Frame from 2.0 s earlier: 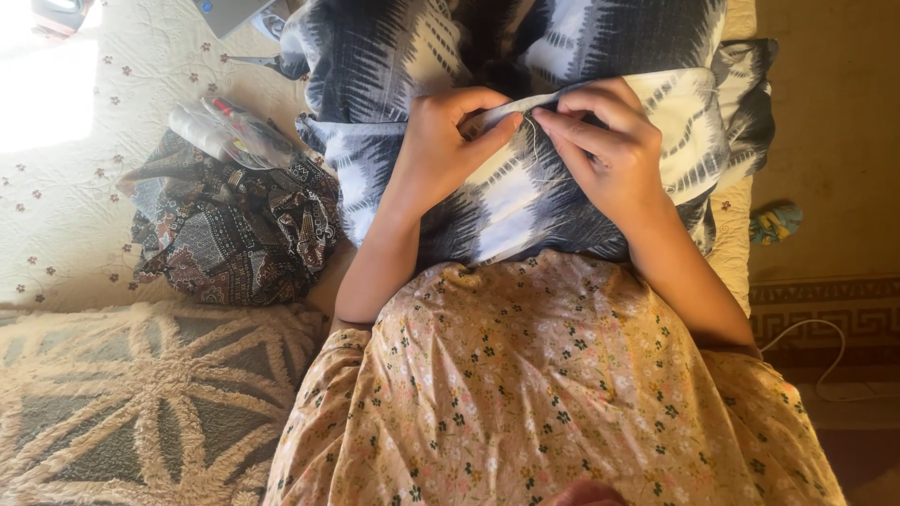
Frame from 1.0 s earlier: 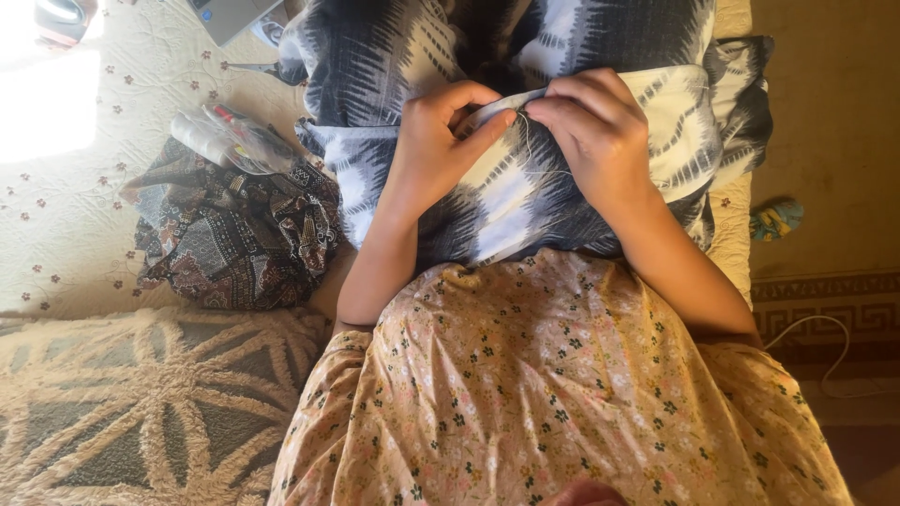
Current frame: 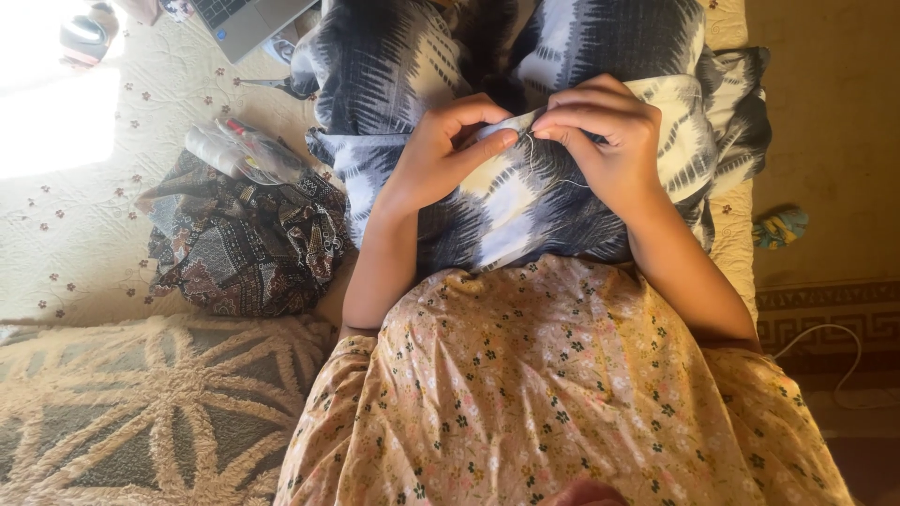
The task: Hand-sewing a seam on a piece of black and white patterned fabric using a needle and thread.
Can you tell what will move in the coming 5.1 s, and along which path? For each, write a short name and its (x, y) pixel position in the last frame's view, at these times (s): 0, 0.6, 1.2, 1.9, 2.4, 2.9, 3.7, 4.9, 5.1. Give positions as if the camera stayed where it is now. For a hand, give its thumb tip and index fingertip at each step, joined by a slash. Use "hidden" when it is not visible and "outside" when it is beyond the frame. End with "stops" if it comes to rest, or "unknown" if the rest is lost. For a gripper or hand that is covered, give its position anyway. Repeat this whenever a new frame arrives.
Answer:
black and white patterned fabric: (529, 194) (529, 196) (538, 195) (535, 192) (524, 190) (529, 191) (530, 204) (507, 197) (511, 189)
needle with white thread: (529, 132) (525, 138) (536, 132) (548, 137) (647, 171) (745, 205) (679, 135) (723, 263) (643, 345)
left hand: (511, 138)/(515, 133) (512, 141)/(519, 135) (515, 144)/(515, 143) (514, 129)/(517, 131) (505, 128)/(509, 130) (509, 143)/(511, 136) (516, 160)/(517, 146) (524, 124)/(523, 111) (529, 114)/(526, 102)
right hand: (533, 130)/(534, 121) (529, 138)/(533, 127) (540, 124)/(542, 125) (615, 131)/(605, 137) unknown

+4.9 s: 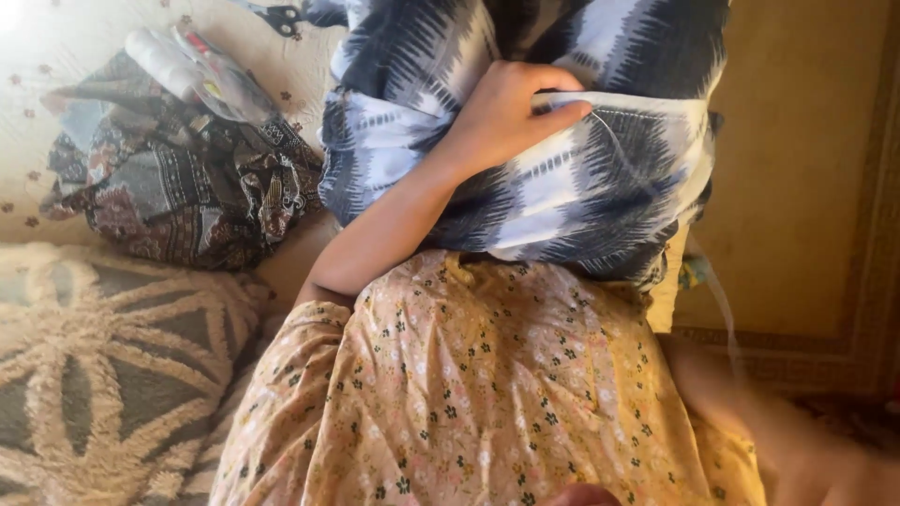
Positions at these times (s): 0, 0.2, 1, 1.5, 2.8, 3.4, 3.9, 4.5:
black and white patterned fabric: (541, 180) (545, 173) (580, 177) (578, 177) (580, 183) stops
needle with white thread: (710, 281) (650, 346) (629, 108) (628, 111) (623, 116) (622, 124) (620, 128) (648, 116)
left hand: (582, 108)/(579, 95) (586, 99)/(583, 87) (617, 106)/(609, 88) (618, 108)/(613, 92) (614, 114)/(611, 102) (611, 122)/(608, 118) (612, 123)/(617, 118) (608, 122)/(610, 112)
right hand: (892, 504)/outside (759, 345)/(773, 342) (630, 112)/(639, 104) (630, 113)/(636, 106) (627, 108)/(633, 104) (626, 113)/(634, 109) (619, 119)/(637, 110) (656, 109)/(663, 111)

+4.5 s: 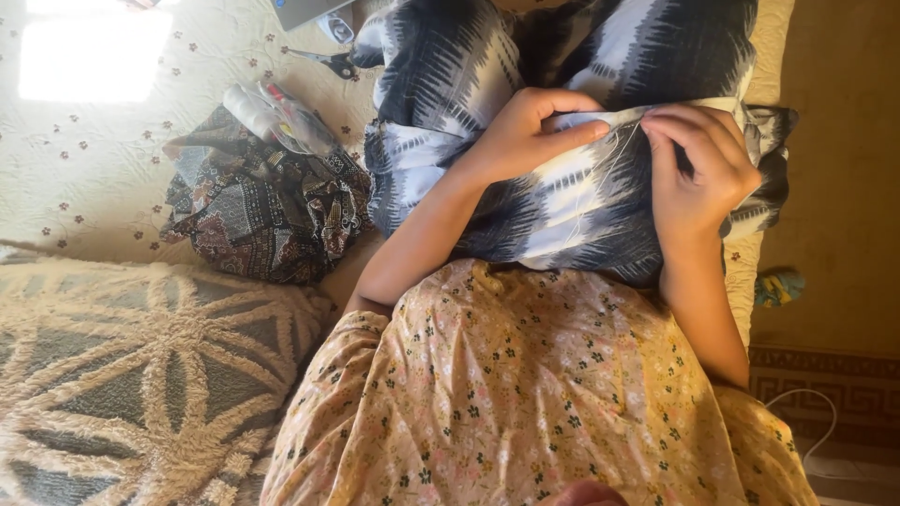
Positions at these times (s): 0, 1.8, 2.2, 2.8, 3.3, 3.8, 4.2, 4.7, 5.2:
needle with white thread: (636, 124) (710, 265) (611, 127) (612, 128) (612, 128) (609, 124) (609, 129) (611, 136) (625, 129)
right hand: (644, 116)/(648, 118) (878, 224)/(886, 236) (614, 130)/(620, 118) (619, 133)/(620, 119) (619, 133)/(621, 118) (613, 123)/(617, 113) (620, 125)/(618, 121) (616, 128)/(626, 121) (631, 118)/(637, 119)

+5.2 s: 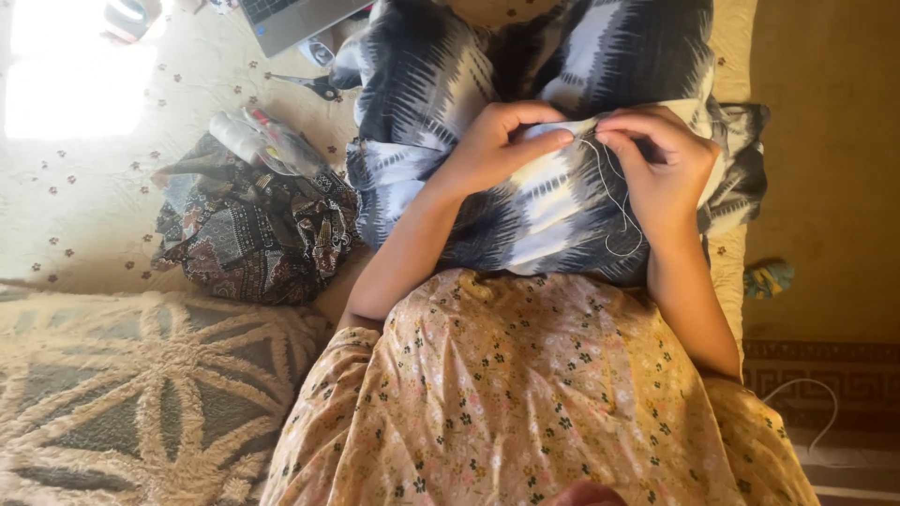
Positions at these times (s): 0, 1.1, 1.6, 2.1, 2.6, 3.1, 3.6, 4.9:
needle with white thread: (589, 134) (793, 225) (792, 304) (792, 366) (573, 133) stops
right hand: (594, 123)/(600, 124) (896, 239)/(866, 247) unknown

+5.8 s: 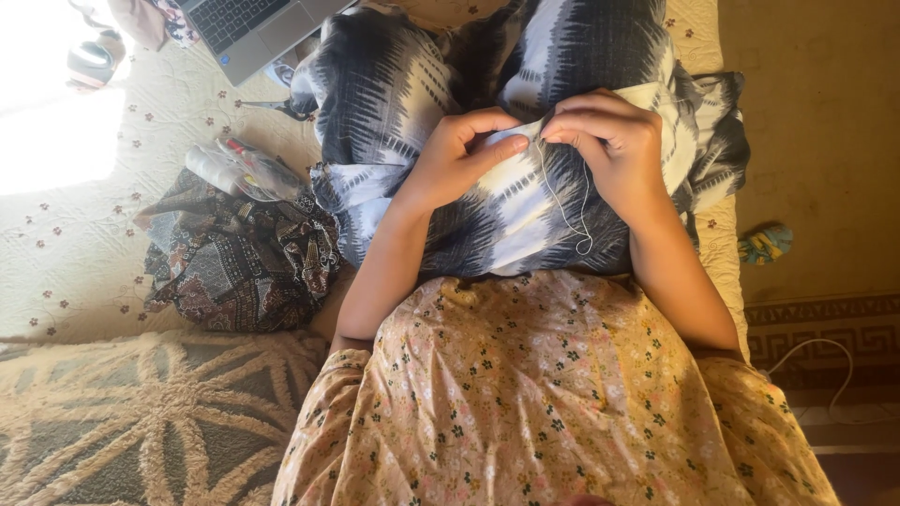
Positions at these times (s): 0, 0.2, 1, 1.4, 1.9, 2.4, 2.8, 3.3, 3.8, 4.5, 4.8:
needle with white thread: (539, 136) (539, 136) (542, 130) (524, 134) (689, 198) (834, 331) (825, 379) (526, 129) stops
left hand: (521, 145)/(524, 138) (521, 146)/(524, 138) (524, 145)/(522, 129) (524, 138)/(526, 129) (516, 133)/(514, 123) (513, 129)/(511, 119) stops
right hand: (552, 128)/(544, 126) (546, 132)/(542, 128) (548, 120)/(548, 122) (520, 138)/(521, 142) (807, 182)/(817, 175) outside outside/(894, 431) (535, 130)/(533, 126) (540, 132)/(536, 120) stops

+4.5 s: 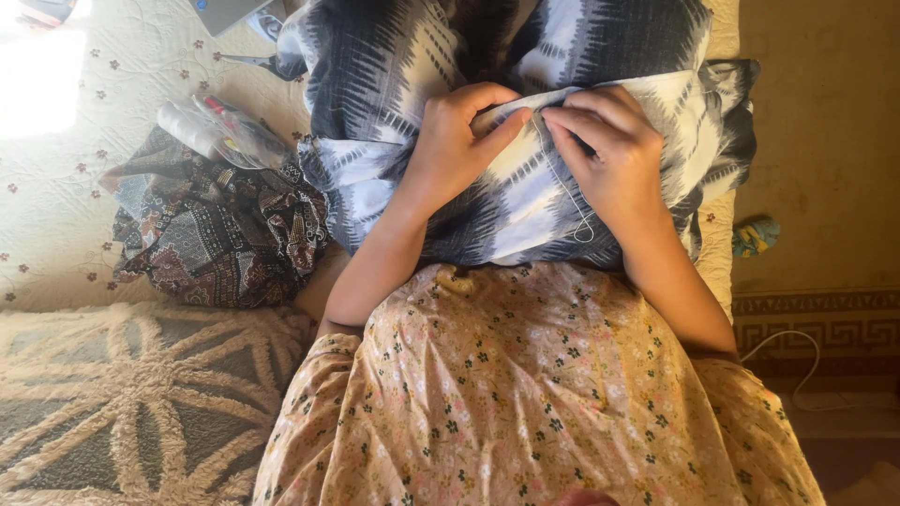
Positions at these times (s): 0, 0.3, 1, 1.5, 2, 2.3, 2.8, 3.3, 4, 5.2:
needle with white thread: (539, 114) (537, 111) (540, 113) (541, 119) (543, 120) (543, 124) (541, 128) (548, 116) (536, 124) (738, 401)
left hand: (525, 118)/(516, 105) (525, 118)/(516, 109) (528, 116)/(518, 106) (530, 125)/(526, 118) (528, 125)/(526, 118) (528, 128)/(528, 124) (529, 131)/(532, 129) (529, 129)/(532, 125) (533, 124)/(535, 126) (519, 121)/(519, 117)
right hand: (550, 120)/(547, 107) (548, 114)/(547, 106) (551, 106)/(549, 100) (550, 113)/(549, 106) (551, 115)/(550, 112) (546, 118)/(550, 113) (543, 127)/(549, 117) (553, 114)/(556, 104) (537, 124)/(529, 134) outside

